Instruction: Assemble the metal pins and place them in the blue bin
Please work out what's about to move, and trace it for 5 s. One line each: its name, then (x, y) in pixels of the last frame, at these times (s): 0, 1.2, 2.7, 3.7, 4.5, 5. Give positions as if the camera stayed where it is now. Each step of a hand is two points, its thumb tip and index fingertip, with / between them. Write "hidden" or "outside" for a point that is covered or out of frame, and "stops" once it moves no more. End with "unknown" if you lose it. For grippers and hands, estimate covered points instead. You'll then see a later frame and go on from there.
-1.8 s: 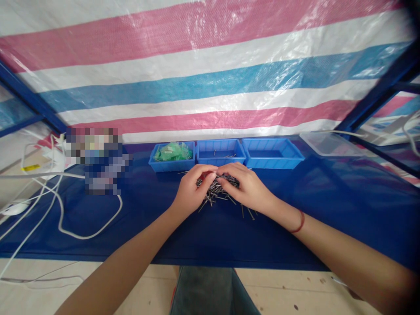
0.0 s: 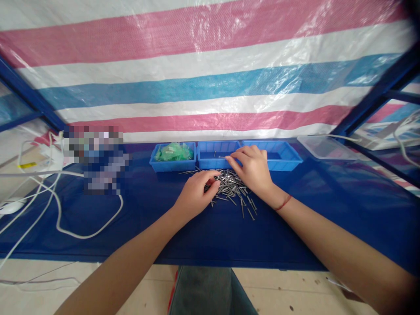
left hand: (217, 183)/(220, 175) (216, 179)/(218, 179) (222, 189)/(225, 187) (219, 182)/(220, 182) (219, 183)/(220, 182) (216, 180)/(215, 172)
right hand: (228, 158)/(230, 160) (224, 180)/(219, 179) (227, 159)/(228, 155) (224, 176)/(225, 179) (223, 179)/(222, 181) (225, 170)/(221, 170)

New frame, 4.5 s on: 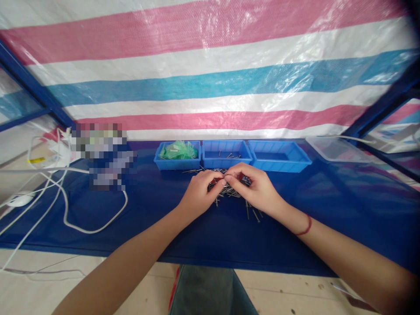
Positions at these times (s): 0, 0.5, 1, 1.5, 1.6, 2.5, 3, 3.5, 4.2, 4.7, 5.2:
silver metal pin: hidden hidden hidden hidden hidden hidden hidden hidden (229, 171) (229, 169) (222, 142)
left hand: (224, 183)/(226, 181) (221, 179)/(220, 171) (226, 187)/(231, 181) (227, 197)/(233, 191) (229, 198)/(233, 192) (233, 196)/(230, 191) (233, 193)/(228, 193) (232, 189)/(229, 188) (230, 178)/(231, 180) (227, 175)/(226, 175) (215, 166)/(216, 167)
right hand: (229, 179)/(227, 181) (231, 169)/(226, 169) (235, 155)/(236, 152) (232, 162)/(230, 162) (232, 164)/(229, 164) (232, 173)/(230, 177) (231, 175)/(229, 179) (231, 175)/(230, 182) (232, 173)/(231, 177) (233, 173)/(229, 173) (226, 147)/(225, 149)

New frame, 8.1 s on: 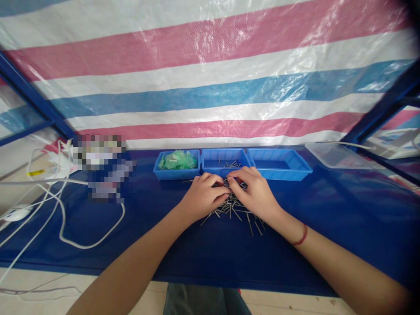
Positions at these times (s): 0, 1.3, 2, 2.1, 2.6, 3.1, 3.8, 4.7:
silver metal pin: hidden (224, 181) (224, 165) (226, 159) hidden hidden hidden hidden
left hand: (228, 196)/(229, 194) (226, 186)/(225, 188) (221, 183)/(219, 171) (223, 186)/(223, 173) (226, 202)/(223, 204) (225, 214)/(223, 211) (234, 218)/(233, 208) (228, 198)/(227, 199)
right hand: (231, 179)/(228, 183) (227, 181)/(228, 184) (230, 171)/(229, 172) (231, 166)/(230, 167) (233, 178)/(232, 182) (231, 182)/(230, 187) (228, 187)/(228, 194) (229, 185)/(228, 192)

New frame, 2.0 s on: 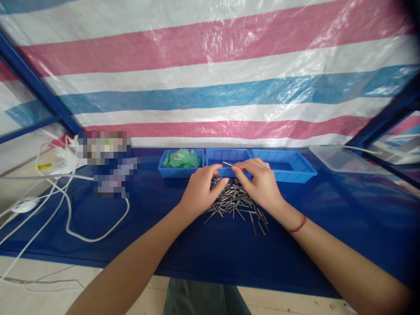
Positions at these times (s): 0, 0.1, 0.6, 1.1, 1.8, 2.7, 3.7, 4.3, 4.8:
silver metal pin: hidden hidden hidden hidden hidden hidden (231, 180) (230, 156) hidden
left hand: (226, 181)/(224, 170) (228, 185)/(228, 172) (230, 200)/(227, 202) (229, 213)/(227, 209) (237, 216)/(237, 207) (233, 197)/(231, 198) (231, 186)/(230, 185) (221, 177)/(220, 164) (237, 209)/(238, 207)
right hand: (235, 170)/(233, 172) (235, 165)/(235, 166) (238, 177)/(236, 181) (236, 181)/(234, 186) (233, 186)/(232, 192) (234, 184)/(232, 191) (235, 181)/(233, 182) (239, 161)/(239, 163) (241, 176)/(240, 181)

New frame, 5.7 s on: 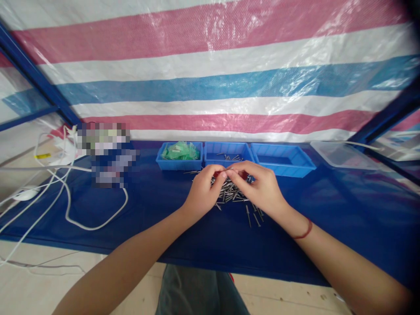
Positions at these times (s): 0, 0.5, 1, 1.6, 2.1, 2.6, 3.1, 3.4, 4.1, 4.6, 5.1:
silver metal pin: (226, 170) (228, 171) (228, 170) (226, 171) (222, 147) hidden hidden hidden hidden hidden hidden
silver metal pin: hidden hidden hidden hidden hidden hidden hidden (209, 217) (209, 217) (186, 218) (185, 208)
left hand: (225, 174)/(226, 174) (228, 176)/(228, 177) (225, 176)/(226, 177) (224, 175)/(223, 175) (214, 170)/(215, 161) (229, 205)/(224, 197) (223, 193)/(221, 194) (221, 179)/(222, 183) (228, 185)/(226, 189) (218, 177)/(221, 177) (188, 191)/(192, 186)
right hand: (230, 174)/(229, 176) (232, 174)/(233, 177) (234, 172)/(230, 172) (232, 174)/(228, 174) (227, 151)/(227, 152) (236, 171)/(234, 175) (229, 183)/(229, 190) (230, 182)/(227, 183) (231, 182)/(229, 183) (233, 178)/(226, 177) (227, 156)/(227, 155)

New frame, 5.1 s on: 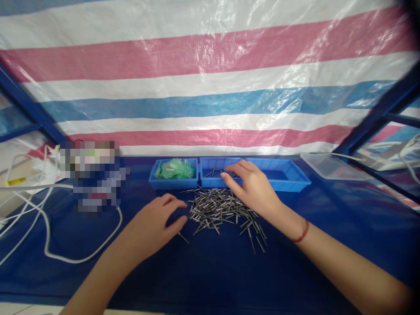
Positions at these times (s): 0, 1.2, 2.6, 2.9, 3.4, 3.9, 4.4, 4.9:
silver metal pin: hidden (223, 206) (224, 194) (232, 171) hidden hidden hidden hidden
left hand: (185, 217)/(189, 210) (226, 213)/(223, 212) (220, 201)/(220, 198) (218, 203)/(221, 199) (228, 221)/(227, 217) (226, 215)/(224, 215) (230, 220)/(225, 220) (224, 204)/(222, 206)
right hand: (224, 175)/(224, 173) (228, 212)/(228, 217) (233, 196)/(229, 197) (240, 173)/(240, 173) (237, 189)/(234, 193) (233, 196)/(230, 201) (232, 198)/(230, 204) (229, 200)/(230, 208)

